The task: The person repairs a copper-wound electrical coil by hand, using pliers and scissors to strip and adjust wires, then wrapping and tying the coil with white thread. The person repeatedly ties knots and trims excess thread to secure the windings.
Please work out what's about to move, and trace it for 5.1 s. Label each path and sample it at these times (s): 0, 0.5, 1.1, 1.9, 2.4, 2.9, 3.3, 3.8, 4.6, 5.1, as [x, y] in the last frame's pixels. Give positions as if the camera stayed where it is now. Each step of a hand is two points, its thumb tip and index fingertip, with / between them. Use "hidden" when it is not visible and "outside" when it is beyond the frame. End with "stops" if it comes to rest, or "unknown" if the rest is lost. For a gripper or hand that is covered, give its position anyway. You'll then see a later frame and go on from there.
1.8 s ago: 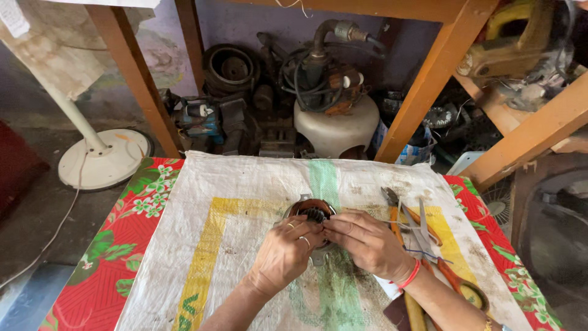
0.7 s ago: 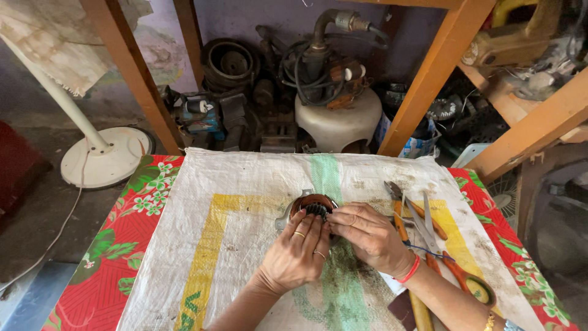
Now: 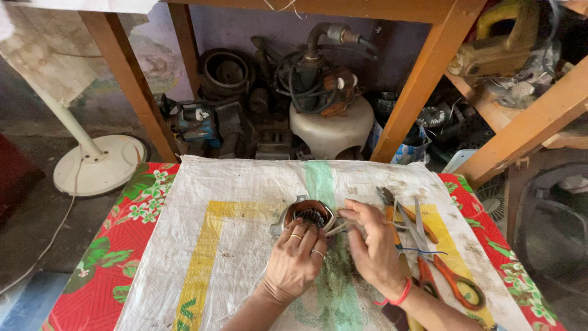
left hand: [319, 247]/[321, 229] [319, 247]/[321, 230] [319, 245]/[322, 233] [319, 251]/[319, 237] [316, 245]/[322, 237] [309, 245]/[315, 234] [302, 272]/[281, 213] [283, 261]/[278, 261] [324, 240]/[323, 229] [321, 241]/[321, 229]
right hand: [353, 227]/[347, 202] [346, 232]/[342, 200] [333, 220]/[331, 203] [350, 239]/[329, 228] [346, 237]/[330, 232] [343, 237]/[331, 233] [343, 236]/[331, 234] [344, 235]/[334, 235] [346, 239]/[331, 230] [343, 234]/[330, 231]

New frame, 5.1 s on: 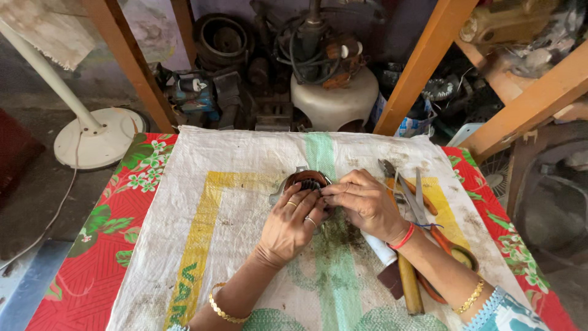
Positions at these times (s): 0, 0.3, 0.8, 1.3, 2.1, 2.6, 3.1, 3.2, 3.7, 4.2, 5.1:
spool of white thread: [380, 246] [380, 246] [380, 246] [380, 246] [380, 246] [380, 246] [377, 264] [374, 257] hidden hidden hidden
strand of white thread: hidden hidden hidden hidden [394, 178] [442, 164] [515, 246] hidden hidden hidden hidden
left hand: [320, 212]/[320, 199] [317, 217]/[320, 202] [316, 219]/[318, 202] [313, 220]/[318, 198] [312, 213]/[318, 198] [313, 215]/[319, 197] [313, 212]/[318, 199] [314, 216]/[319, 199] [312, 215]/[319, 198] [311, 212]/[320, 200] [314, 197]/[313, 192]
right hand: [341, 204]/[329, 201] [343, 205]/[330, 199] [352, 202]/[339, 191] [403, 194]/[409, 189] [403, 188]/[406, 187] [549, 103]/[540, 108] [519, 172]/[508, 179] [408, 205]/[409, 210] [345, 226]/[346, 225] [347, 217]/[352, 224] [339, 220]/[344, 220]

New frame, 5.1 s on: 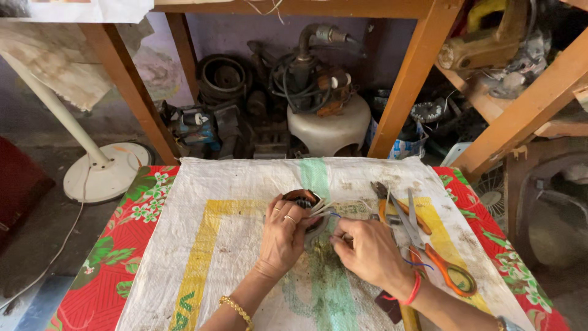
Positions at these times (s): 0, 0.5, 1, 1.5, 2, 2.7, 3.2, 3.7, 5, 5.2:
left hand: [309, 219]/[307, 214] [307, 218]/[306, 213] [309, 220]/[309, 216] [310, 222]/[311, 220] [308, 226]/[310, 220] [309, 226]/[307, 224] [304, 218]/[305, 214] [289, 204]/[286, 199] [295, 207]/[290, 203] [296, 213]/[296, 207]
right hand: [334, 240]/[339, 240] [326, 237]/[336, 243] [325, 240]/[332, 245] [323, 239]/[328, 243] [322, 242]/[326, 245] [322, 243]/[324, 241] [324, 239]/[328, 241] [321, 222]/[328, 222] [310, 223]/[316, 228] [309, 226]/[317, 229]

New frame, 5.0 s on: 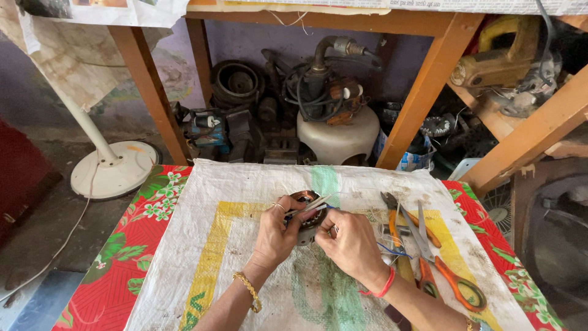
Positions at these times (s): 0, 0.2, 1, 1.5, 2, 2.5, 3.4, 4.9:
left hand: [306, 213]/[301, 209] [307, 220]/[307, 213] [319, 247]/[324, 230] [320, 250]/[327, 234] [318, 248]/[327, 234] stops
right hand: [320, 230]/[326, 235] [319, 233]/[327, 236] [337, 256]/[333, 250] [337, 266]/[333, 252] [322, 222]/[312, 222] [331, 277]/[336, 268] [333, 265]/[337, 263] [334, 250]/[336, 249]

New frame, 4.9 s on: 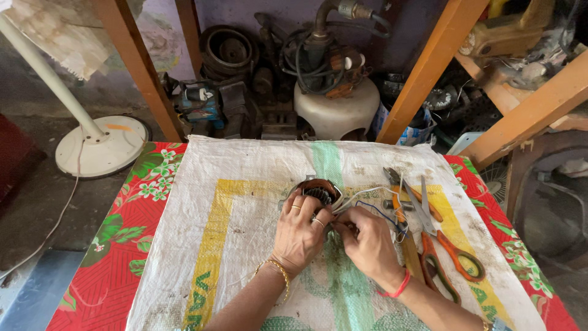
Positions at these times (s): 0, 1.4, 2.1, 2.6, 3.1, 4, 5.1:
spool of white thread: [376, 235] [376, 235] [376, 235] [376, 235] [370, 243] [373, 260] [373, 260]
strand of white thread: hidden hidden hidden [330, 197] [405, 178] hidden hidden
right hand: [339, 227]/[341, 226] [348, 215]/[329, 204] [339, 201]/[325, 195] [326, 192]/[323, 180] [482, 118]/[473, 118] [388, 211]/[385, 191] [364, 175]/[372, 161]

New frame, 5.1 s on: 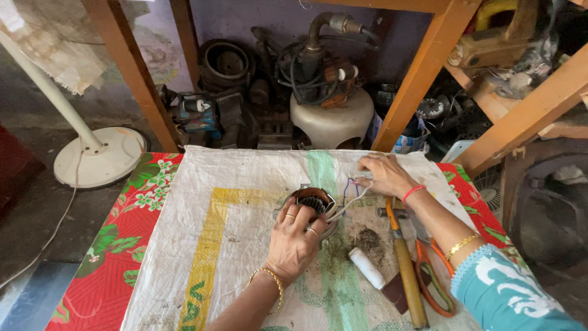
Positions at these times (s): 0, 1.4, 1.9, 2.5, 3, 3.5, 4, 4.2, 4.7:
strand of white thread: hidden [356, 195] [372, 202] [388, 198] [393, 225] [390, 212] [403, 198] [386, 208] [333, 204]
right hand: [356, 184]/[365, 170] [377, 189]/[373, 190] [408, 197]/[403, 197] [428, 191]/[416, 192] [418, 218]/[414, 218] [433, 210]/[428, 210] [414, 200]/[415, 196] [401, 207]/[397, 199] [347, 209]/[345, 204]

